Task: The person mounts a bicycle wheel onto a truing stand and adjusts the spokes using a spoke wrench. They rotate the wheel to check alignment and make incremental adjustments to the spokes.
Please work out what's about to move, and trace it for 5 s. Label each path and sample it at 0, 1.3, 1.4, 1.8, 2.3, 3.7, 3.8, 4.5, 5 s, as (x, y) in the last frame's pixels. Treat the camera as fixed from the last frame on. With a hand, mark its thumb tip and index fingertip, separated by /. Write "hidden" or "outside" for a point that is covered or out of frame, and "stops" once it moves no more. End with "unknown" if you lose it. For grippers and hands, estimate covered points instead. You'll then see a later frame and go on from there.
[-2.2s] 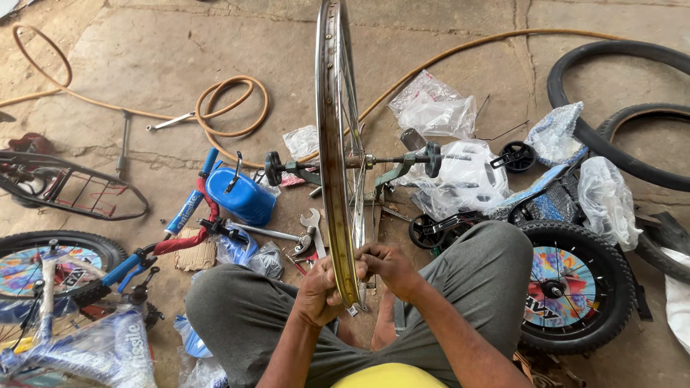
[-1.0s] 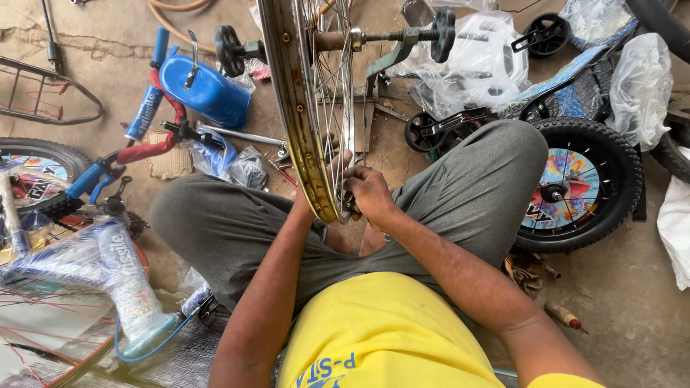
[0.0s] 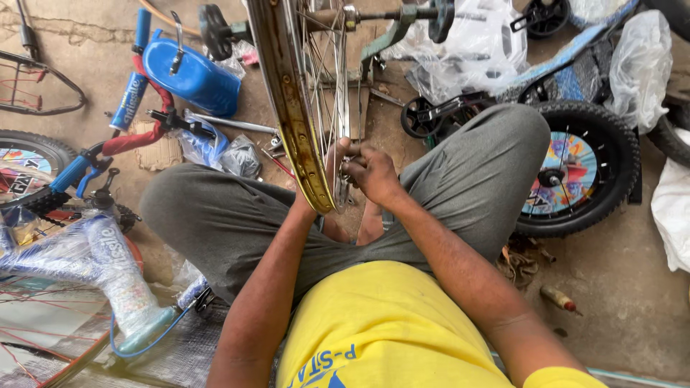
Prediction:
chrome spoked bicycle wheel: (302, 59) (305, 25) (307, 22) (315, 18) (318, 16) (305, 17) (303, 12) (302, 17) (305, 19)
left hand: (344, 143)/(346, 157) (337, 165)/(344, 170) (337, 163)/(344, 166) (345, 175)/(345, 175) (345, 164)/(345, 165) (334, 169)/(337, 172) (320, 170)/(332, 168) (357, 181)/(342, 164) (340, 184)/(331, 180)

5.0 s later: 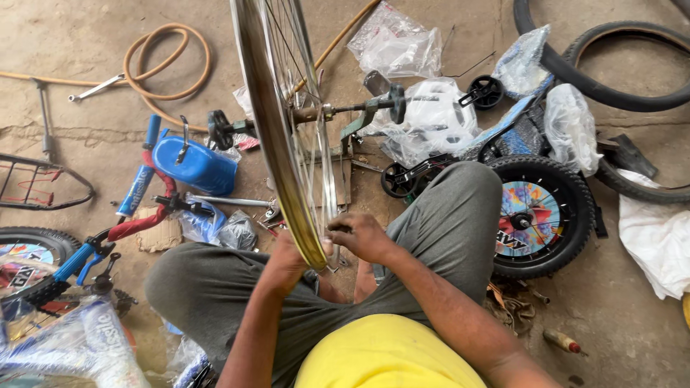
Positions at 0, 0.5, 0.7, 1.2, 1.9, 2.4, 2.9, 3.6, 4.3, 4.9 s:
chrome spoked bicycle wheel: (288, 116) (294, 131) (292, 132) (291, 133) (293, 137) (287, 109) (286, 105) (301, 109) (303, 108) (304, 118)
left hand: (328, 247)/(319, 245) (329, 229)/(322, 241) (326, 226)/(323, 242) (328, 230)/(323, 246) (325, 220)/(317, 220) (325, 240)/(316, 212) (339, 231)/(325, 233) (328, 237)/(333, 227) (318, 212)/(324, 212) (341, 215)/(335, 231)
right hand: (332, 238)/(330, 228) (341, 242)/(330, 233) (337, 239)/(330, 231) (336, 234)/(338, 226) (339, 223)/(337, 216) (331, 232)/(327, 226) (338, 219)/(336, 213) (335, 223)/(334, 223) (340, 238)/(338, 229) (366, 228)/(352, 215)

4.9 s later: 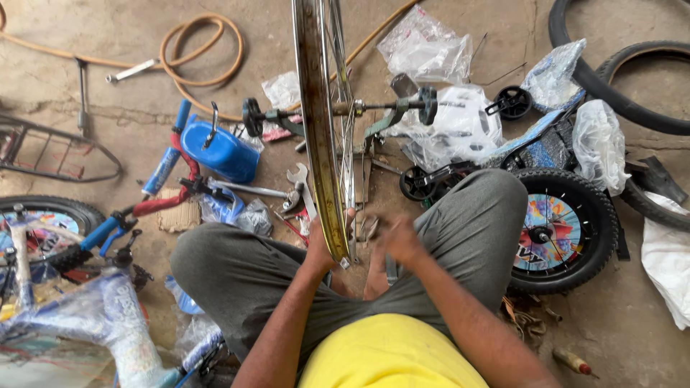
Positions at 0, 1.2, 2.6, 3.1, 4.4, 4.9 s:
chrome spoked bicycle wheel: (326, 113) (333, 116) (346, 129) (342, 130) (337, 129) (329, 127)
left hand: (353, 212)/(346, 228) (294, 155)/(319, 134) (348, 275)/(339, 243) (348, 277)/(339, 249) (349, 273)/(348, 267) (332, 247)/(326, 247)
right hand: (376, 228)/(364, 213) (363, 180)/(366, 180) (364, 180)/(367, 182) (364, 182)/(367, 182) (360, 181)/(366, 182) (365, 177)/(368, 176)

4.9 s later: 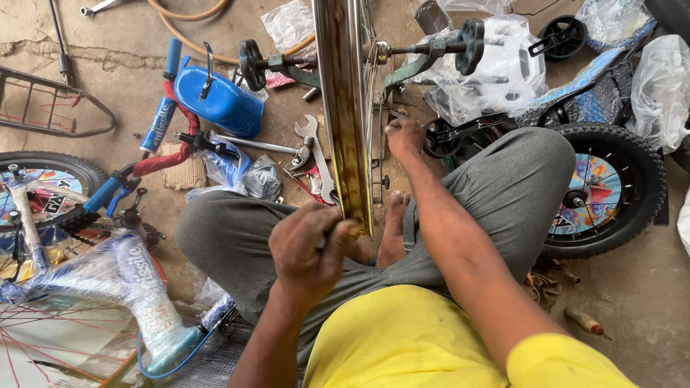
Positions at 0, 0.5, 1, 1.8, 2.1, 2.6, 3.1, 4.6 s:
chrome spoked bicycle wheel: (347, 75) (329, 83) (322, 61) (311, 31) (314, 35) (322, 38) (330, 79) (340, 35)
small round metal spoke wrench: hidden (367, 185) (363, 189) (365, 190) (364, 185) (374, 167) (373, 182) (375, 172)
left hand: (351, 222)/(343, 221) (344, 182)/(344, 181) (354, 194)/(356, 189) (366, 190)/(359, 191) (368, 185)/(356, 185) (363, 178)/(354, 175) (349, 180)/(347, 176) (379, 181)/(354, 187)
right hand: (381, 127)/(384, 126) (368, 185)/(367, 176) (359, 198)/(358, 183) (367, 211)/(357, 184) (367, 207)/(357, 180) (376, 169)/(370, 155) (370, 184)/(369, 171) (380, 179)/(369, 165)

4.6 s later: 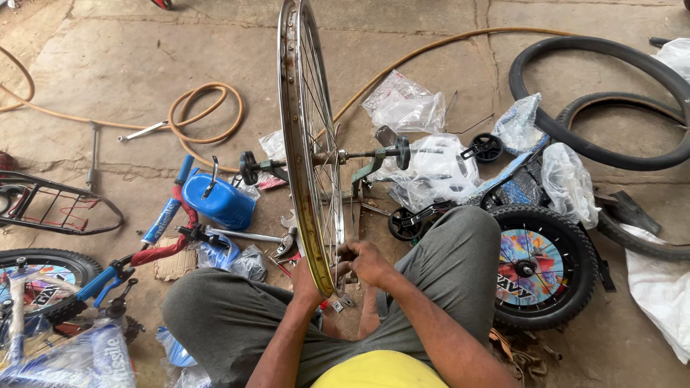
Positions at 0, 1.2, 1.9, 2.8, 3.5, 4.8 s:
chrome spoked bicycle wheel: (309, 154) (310, 158) (311, 164) (317, 175) (311, 186) (311, 190)
small round metal spoke wrench: (343, 259) (343, 271) (344, 266) (371, 228) (358, 253) hidden
left hand: (346, 266)/(325, 273) (345, 266)/(333, 268) (280, 139)/(282, 140) (314, 237)/(319, 238) (321, 221)/(319, 228) (324, 223)/(322, 229)
right hand: (347, 265)/(337, 252) (344, 279)/(343, 270) (344, 273)/(345, 264) (373, 234)/(370, 216) (361, 251)/(361, 243) (363, 286)/(358, 282)

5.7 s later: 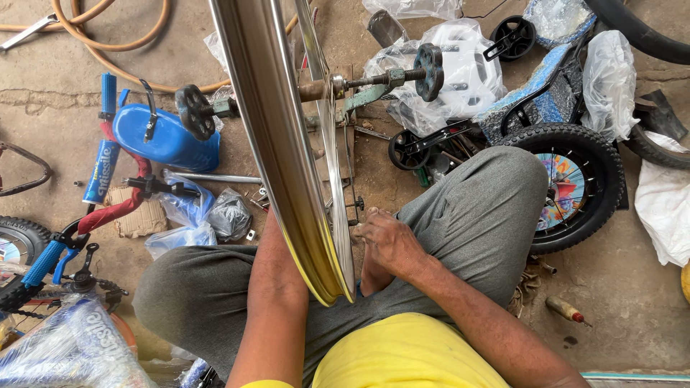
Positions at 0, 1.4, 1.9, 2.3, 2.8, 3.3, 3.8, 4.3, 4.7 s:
chrome spoked bicycle wheel: (286, 108) (288, 109) (289, 110) (286, 111) (285, 114) (282, 112) (290, 123) (289, 122) (286, 110)
small round metal spoke wrench: hidden (356, 233) (354, 231) (355, 229) (351, 275) (350, 179) (341, 223) (347, 226) (347, 217)
left hand: (310, 150)/(307, 154) (313, 152)/(308, 155) (314, 152)/(309, 154) (313, 154)/(307, 155) (314, 154)/(308, 155) (316, 181)/(318, 178) (330, 228)/(326, 224) (351, 230)/(345, 235) (351, 226)/(335, 231)
right hand: (368, 238)/(358, 233) (354, 256)/(353, 240) (352, 258)/(352, 239) (355, 246)/(347, 230) (341, 316)/(345, 291) (350, 178)/(351, 165) (343, 225)/(340, 214) (350, 216)/(344, 218) (353, 213)/(345, 207)

